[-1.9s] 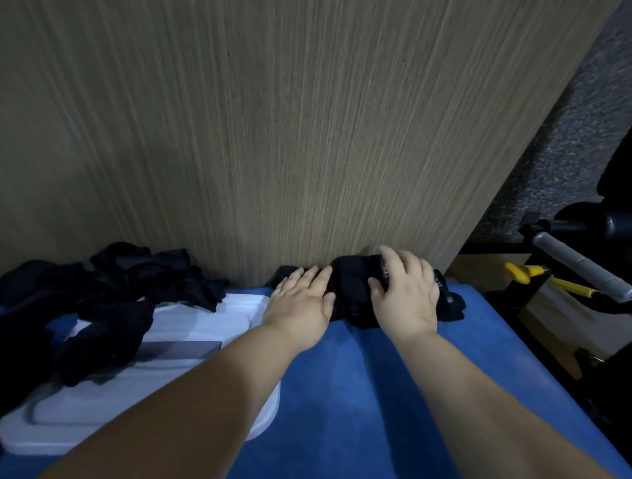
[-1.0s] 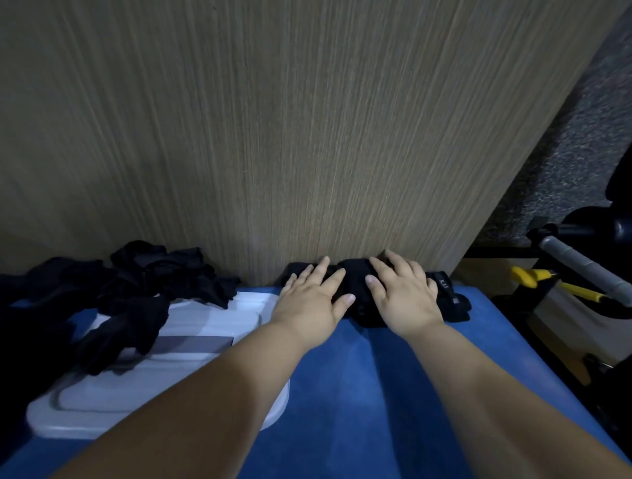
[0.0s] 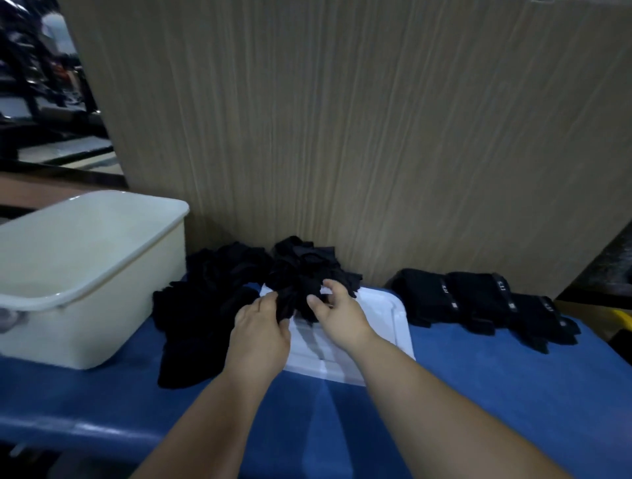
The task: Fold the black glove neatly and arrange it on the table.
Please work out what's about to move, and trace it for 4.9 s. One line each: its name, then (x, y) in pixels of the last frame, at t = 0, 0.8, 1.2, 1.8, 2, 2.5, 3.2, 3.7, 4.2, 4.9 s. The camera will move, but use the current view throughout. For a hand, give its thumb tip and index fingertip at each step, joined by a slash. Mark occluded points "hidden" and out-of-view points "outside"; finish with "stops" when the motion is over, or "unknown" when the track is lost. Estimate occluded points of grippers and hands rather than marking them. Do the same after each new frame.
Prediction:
black fingerless glove: (296, 301) (368, 314) (453, 368) (471, 384) (474, 386) (489, 382) (479, 373) (465, 392) (475, 380) (509, 384)
left hand: (283, 313)/(271, 288) (364, 319)/(366, 315) (445, 368)/(462, 372) (467, 367)/(469, 367) (470, 368)/(467, 368) (482, 379)/(479, 372) (460, 380)/(458, 383) (480, 355)/(469, 373) (474, 360)/(472, 350) (491, 369)/(496, 357)
right hand: (308, 294)/(322, 278) (377, 338)/(372, 318) (481, 384)/(485, 362) (495, 420)/(500, 393) (485, 418)/(515, 407) (522, 393)/(551, 409) (531, 403)/(545, 401) (510, 417)/(530, 414) (539, 363)/(506, 387) (560, 375)/(542, 364)

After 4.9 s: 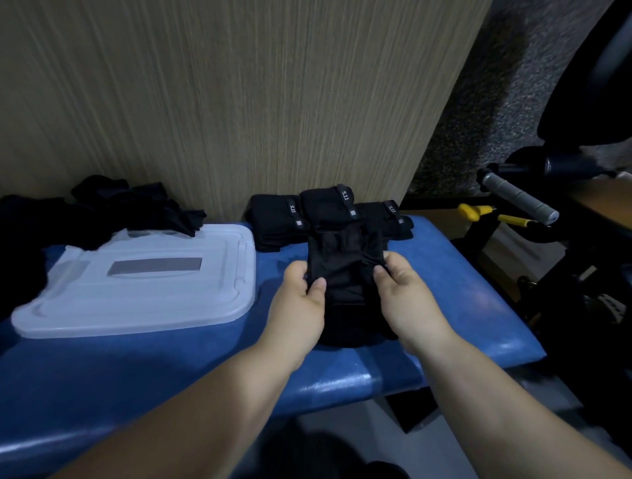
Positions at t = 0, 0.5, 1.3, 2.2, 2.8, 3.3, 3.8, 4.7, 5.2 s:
black fingerless glove: (349, 286) (377, 306) (366, 309) (389, 290) stops
black fingerless glove: (172, 215) (172, 215) (172, 215) (172, 215) (171, 246) (254, 293) (271, 302) (289, 305) (302, 287)
left hand: (319, 276)/(322, 263) (370, 306)/(365, 273) (336, 302)/(319, 264) (133, 268)/(128, 254) (121, 246)/(108, 231) (223, 302)/(238, 273) (239, 321)/(259, 306) (267, 303)/(263, 305) (266, 289)/(259, 294)
right hand: (375, 266)/(360, 260) (395, 277)/(397, 247) (357, 286)/(354, 259) (170, 235)/(189, 207) (190, 257)/(189, 249) (279, 280)/(271, 251) (304, 320)/(279, 302) (301, 321)/(313, 318) (327, 287)/(329, 282)

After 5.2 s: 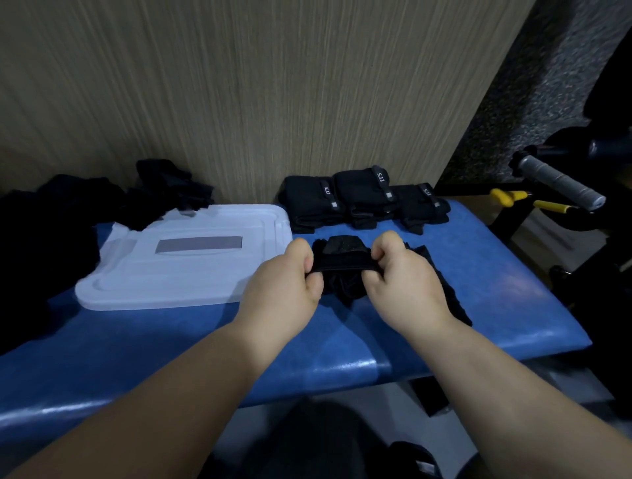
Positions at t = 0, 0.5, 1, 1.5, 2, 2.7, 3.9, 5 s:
black fingerless glove: (442, 286) (442, 286) (442, 286) (442, 286) (442, 286) (442, 286) (427, 281) (356, 282)
black fingerless glove: (344, 267) (354, 262) (335, 263) (352, 278) (353, 275) (355, 283) (361, 282) (354, 309)
left hand: (309, 268)/(304, 273) (340, 249)/(324, 261) (298, 242)/(284, 246) (333, 245)/(331, 239) (335, 253)/(333, 238) (352, 273)/(354, 246) (368, 300)/(377, 270) (333, 258)/(322, 239)
right hand: (369, 267)/(372, 262) (389, 269)/(377, 245) (375, 279)/(353, 271) (369, 262)/(361, 245) (353, 274)/(356, 227) (357, 290)/(358, 258) (421, 256)/(428, 250) (378, 267)/(373, 252)

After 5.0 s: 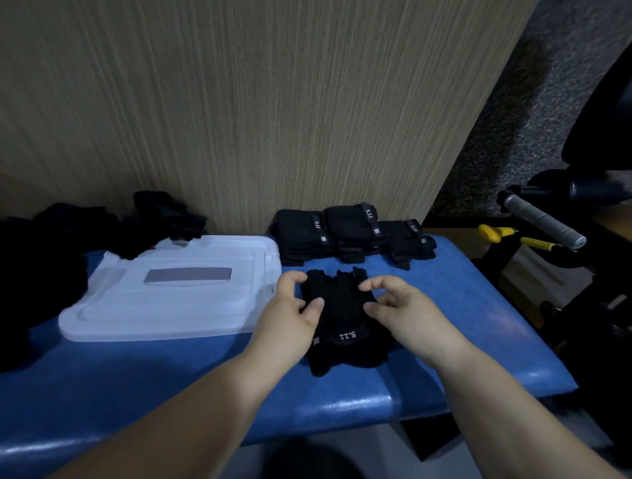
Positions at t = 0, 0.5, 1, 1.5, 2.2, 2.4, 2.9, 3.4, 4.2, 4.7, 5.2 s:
black fingerless glove: (342, 318) (345, 321) (340, 323) (342, 325) (349, 320) (356, 319) (351, 308) (361, 316) (350, 321) (350, 330) (355, 316)
black fingerless glove: (338, 346) (342, 347) (340, 347) (339, 347) (349, 339) (353, 333) (346, 321) hidden hidden hidden hidden
left hand: (318, 294)/(309, 274) (322, 305)/(328, 289) (337, 320)/(338, 289) (310, 319)/(328, 299) (320, 338)/(341, 317) (331, 327)/(340, 312) (323, 302)/(322, 285) (343, 308)/(347, 273) (346, 330)/(337, 282) (334, 314)/(300, 277) (344, 311)/(304, 279)
right hand: (363, 303)/(358, 288) (364, 312)/(356, 293) (345, 325)/(337, 291) (364, 324)/(349, 301) (387, 353)/(354, 322) (375, 370)/(356, 315) (369, 305)/(369, 313) (371, 301)/(384, 316) (355, 312)/(357, 285) (350, 324)/(379, 290) (353, 317)/(371, 291)

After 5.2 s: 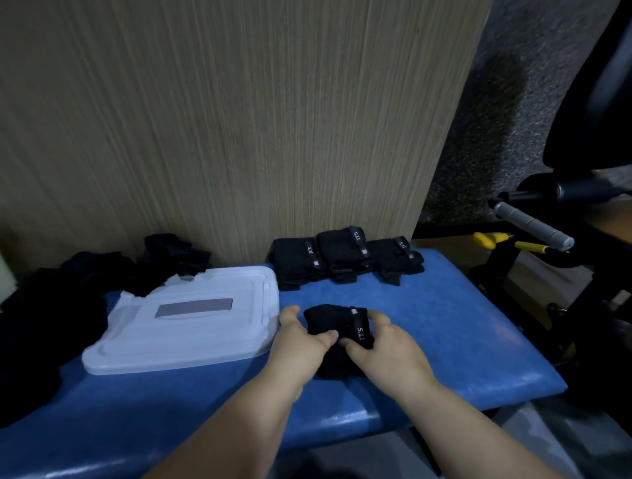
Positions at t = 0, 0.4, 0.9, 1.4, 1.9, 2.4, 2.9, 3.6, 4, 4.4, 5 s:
black fingerless glove: (338, 334) (358, 307) (381, 283) (408, 238) (386, 239) (383, 245) stops
black fingerless glove: (176, 254) (176, 254) (176, 254) (176, 254) (176, 254) (176, 254) (176, 254) (176, 254) (176, 254) (173, 254) (191, 263)
black fingerless glove: (146, 278) (146, 278) (146, 278) (146, 278) (146, 278) (146, 278) (146, 278) (146, 278) (151, 275) (156, 272) (164, 267)
left hand: (335, 330)/(299, 303) (350, 303)/(322, 279) (369, 279)/(347, 259) (372, 241)/(362, 229) (364, 247)/(353, 226) (362, 256)/(354, 236) (366, 258)/(358, 235) (255, 260)/(246, 248) (158, 273)/(145, 264) (150, 258)/(133, 245) (164, 255)/(156, 253)
right hand: (343, 334)/(360, 309) (364, 304)/(354, 305) (385, 283)/(376, 280) (413, 240)/(418, 232) (392, 240)/(396, 238) (387, 241)/(391, 228) (384, 242)/(390, 231) (300, 245)/(299, 245) (202, 268)/(206, 256) (178, 264)/(190, 245) (209, 275)/(194, 265)

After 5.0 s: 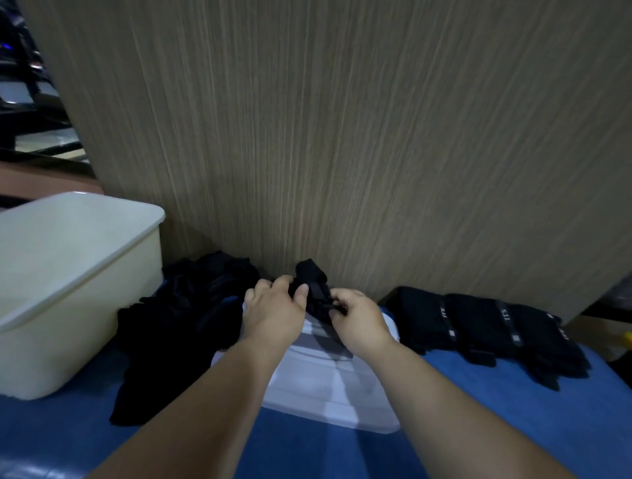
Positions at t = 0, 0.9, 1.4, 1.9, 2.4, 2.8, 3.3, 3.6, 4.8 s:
black fingerless glove: (316, 291) (456, 430) (453, 414) (451, 421) (456, 422) (459, 424) (468, 426) (482, 423) (465, 422)
black fingerless glove: (290, 288) (300, 307) stops
left hand: (301, 281)/(287, 272) (442, 434)/(460, 440) (437, 414)/(452, 387) (448, 441)/(455, 436) (440, 427)/(439, 425) (446, 417)/(435, 425) (446, 408)/(442, 418) (487, 446)/(479, 413) (448, 386)/(426, 382)
right hand: (335, 311)/(320, 295) (463, 419)/(461, 422) (476, 443)/(482, 446) (476, 439)/(485, 446) outside/(484, 464) (478, 447)/(508, 460) (503, 437)/(516, 444) (518, 435)/(523, 428) outside/(491, 475)

